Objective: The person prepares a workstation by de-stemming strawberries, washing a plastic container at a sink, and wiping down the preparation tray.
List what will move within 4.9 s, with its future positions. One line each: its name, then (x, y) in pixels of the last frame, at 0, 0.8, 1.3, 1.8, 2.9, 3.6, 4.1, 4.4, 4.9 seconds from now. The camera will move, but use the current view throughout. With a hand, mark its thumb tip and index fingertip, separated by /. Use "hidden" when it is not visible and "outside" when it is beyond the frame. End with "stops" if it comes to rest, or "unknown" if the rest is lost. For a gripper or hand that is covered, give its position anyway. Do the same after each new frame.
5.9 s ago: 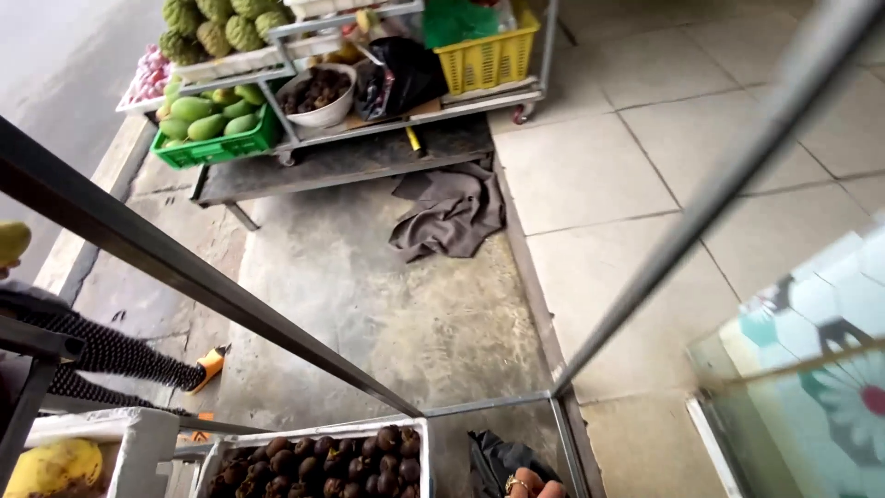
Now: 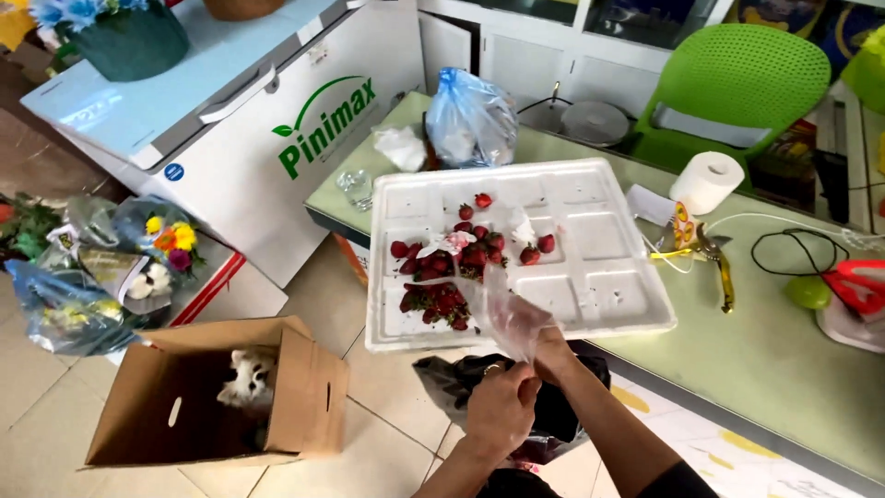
black plastic bag: (532, 408) (525, 411) (517, 406) (530, 412) (462, 419) (440, 425) (407, 407) (426, 403) (424, 406)
red-stained crumpled tissue: (449, 245) (449, 245) (449, 245) (449, 245) (460, 235) (466, 261) hidden hidden hidden
left hand: (536, 379)/(532, 383) (545, 375)/(546, 378) (551, 382)/(552, 386) (550, 383)/(548, 393) (445, 456)/(446, 477) (429, 431)/(410, 457) (402, 395)/(398, 414) (390, 394)/(356, 423) (392, 394)/(384, 418)
right hand: (511, 303)/(492, 293) (524, 265)/(511, 252) (535, 258)/(483, 264) (500, 276)/(496, 261) (467, 273)/(464, 246) (487, 278)/(466, 256) (427, 381)/(428, 384) (533, 253)/(519, 235) (452, 269)/(475, 262)

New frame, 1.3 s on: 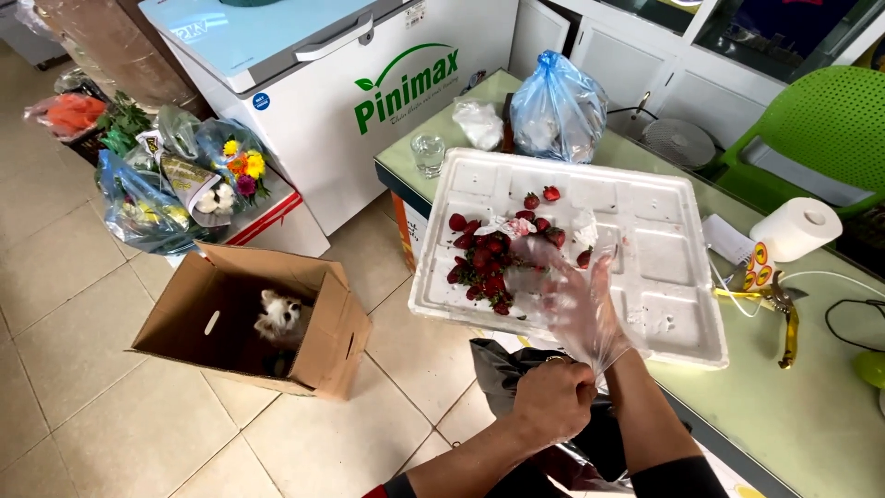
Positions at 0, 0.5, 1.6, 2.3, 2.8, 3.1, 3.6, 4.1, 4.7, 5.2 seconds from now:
black plastic bag: (546, 401) (560, 410) (488, 400) (475, 396) (452, 370) (467, 373) (464, 375) (473, 377) (434, 358) (445, 343)
pile of strawberry scraps: (498, 257) (498, 257) (496, 269) (510, 275) (518, 261) (518, 261) (496, 263) (507, 270) (496, 263) (508, 265)
red-stained crumpled tissue: (512, 227) (512, 227) (522, 224) (536, 248) hidden hidden hidden hidden hidden hidden
small white crumpled tissue: (585, 232) (585, 232) (585, 232) (585, 232) (585, 232) (585, 232) (585, 232) (538, 256) hidden hidden
left hand: (587, 388)/(586, 392) (588, 388)/(583, 398) (465, 428)/(462, 448) (465, 399)/(440, 418) (452, 358)/(440, 375) (440, 354)/(395, 373) (440, 354)/(422, 376) (455, 360)/(425, 373) (410, 333)/(416, 351) (420, 313)/(413, 328)
right hand: (608, 261)/(546, 256) (561, 272)/(564, 256) (519, 263)/(522, 236) (553, 270)/(533, 244) (467, 354)/(466, 357) (598, 257)/(588, 236) (505, 255)/(530, 255) (535, 252)/(531, 254) (445, 236)/(437, 228) (481, 244)/(485, 243)

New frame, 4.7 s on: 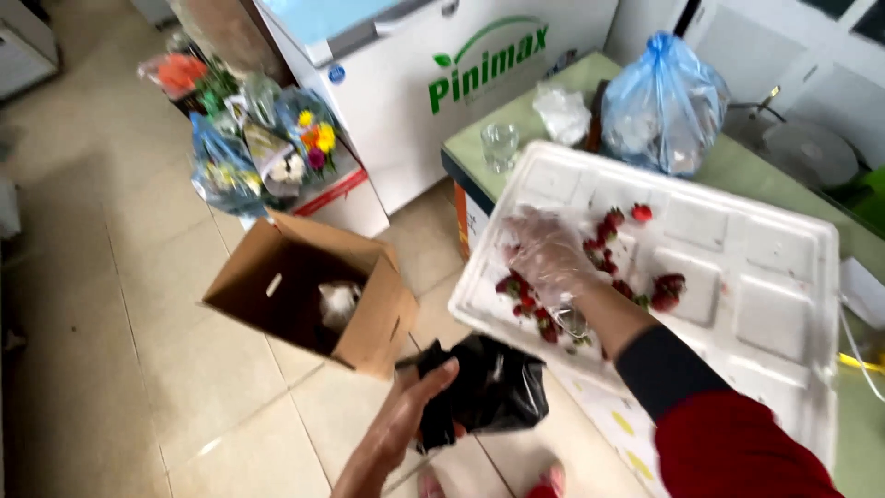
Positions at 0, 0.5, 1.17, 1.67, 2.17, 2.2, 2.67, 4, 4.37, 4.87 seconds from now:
black plastic bag: (481, 387) (494, 366) (463, 372) (482, 368) (497, 367) (498, 366) (506, 374) (506, 373) (511, 379) (484, 381)
pile of strawberry scraps: (567, 284) (580, 285) (596, 303) (608, 290) (584, 279) (584, 279) (600, 275) (577, 279) (581, 288) (590, 283)
left hand: (457, 357)/(462, 372) (472, 331)/(462, 339) (495, 327)/(466, 331) (453, 330)/(463, 344) (472, 324)/(469, 340) (472, 324)/(468, 342) (502, 331)/(483, 334) (481, 341)/(486, 352) (486, 356)/(487, 362) (481, 355)/(485, 357)
right hand: (511, 242)/(504, 231) (550, 254)/(556, 254) (510, 320)/(503, 311) (575, 319)/(583, 311) (593, 268)/(599, 233) (593, 269)/(601, 230) (644, 256)/(652, 238) (585, 269)/(590, 237) (600, 246)/(596, 232) (447, 379)/(449, 391)

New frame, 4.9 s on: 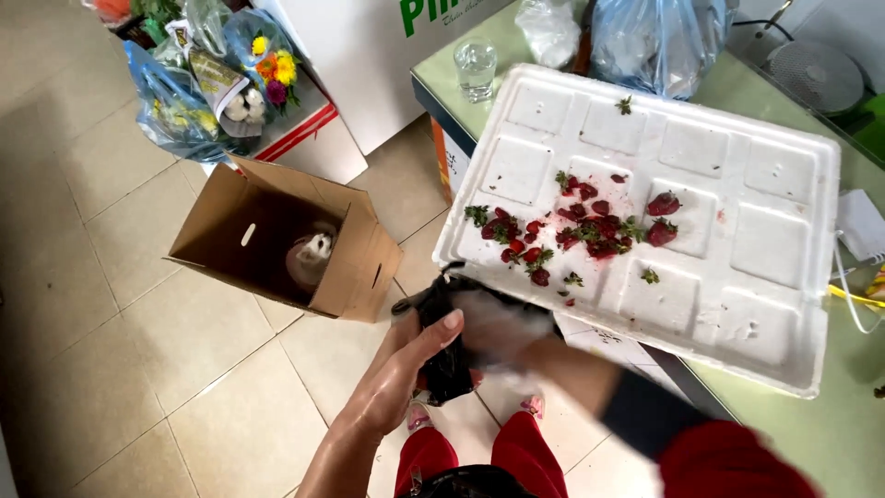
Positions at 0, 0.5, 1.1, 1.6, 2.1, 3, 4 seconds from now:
black plastic bag: (463, 339) (487, 334) (500, 346) (486, 338) (496, 333) (522, 336) (518, 338)
pile of strawberry scraps: (581, 228) (585, 228) (581, 230) (589, 224) (613, 233) (598, 219) (598, 203)
left hand: (458, 313)/(465, 312) (452, 306)/(456, 306) (472, 316)/(463, 321) (460, 305)/(448, 327) (473, 290)/(471, 301) (501, 290)/(504, 311) (487, 294)/(494, 303)
right hand: (425, 336)/(427, 348) (637, 207)/(655, 199) (539, 291)/(532, 296) (475, 243)/(462, 224) (518, 261)/(537, 232) (588, 266)/(587, 226) (532, 254)/(553, 262)

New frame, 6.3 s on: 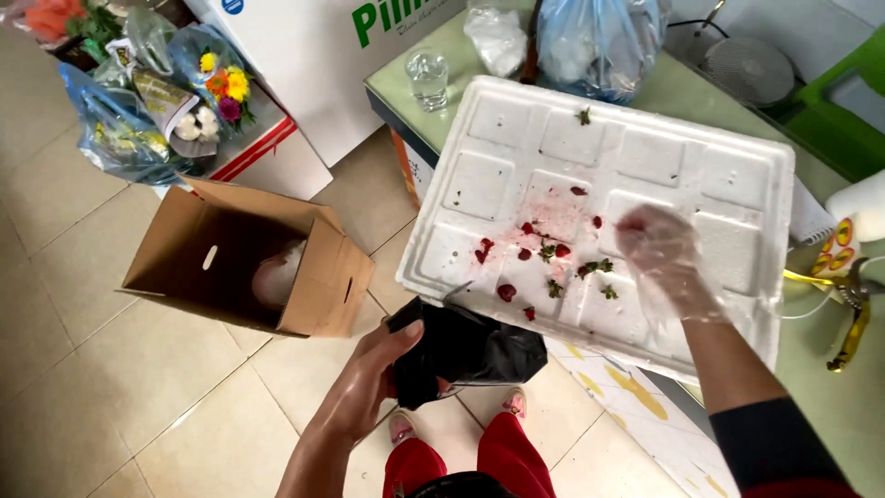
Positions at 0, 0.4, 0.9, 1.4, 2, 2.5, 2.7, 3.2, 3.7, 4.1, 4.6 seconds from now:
black plastic bag: (467, 351) (456, 341) (457, 323) (470, 324) (450, 363) (446, 380) (457, 386) (477, 371) (497, 356) (465, 348) (471, 363)
pile of strawberry scraps: (549, 257) (547, 258) (532, 253) (538, 246) stops
left hand: (421, 320)/(439, 330) (431, 310)/(435, 317) (437, 310)/(441, 294) (445, 316)/(453, 294) (394, 392)/(412, 339) (400, 384)/(422, 348) (415, 380)/(430, 350) (450, 381)/(464, 351) (444, 347)/(425, 336) (435, 345)/(436, 337) (445, 350)/(426, 354)
right hand: (629, 223)/(624, 228) (565, 254)/(560, 246) (509, 280)/(513, 274) (544, 281)/(534, 289) (442, 376)/(436, 376) (538, 301)/(526, 285) (557, 310)/(530, 302) (462, 371)/(445, 359) (436, 340)/(429, 345) (457, 399)/(443, 413) (574, 447)/(574, 434)

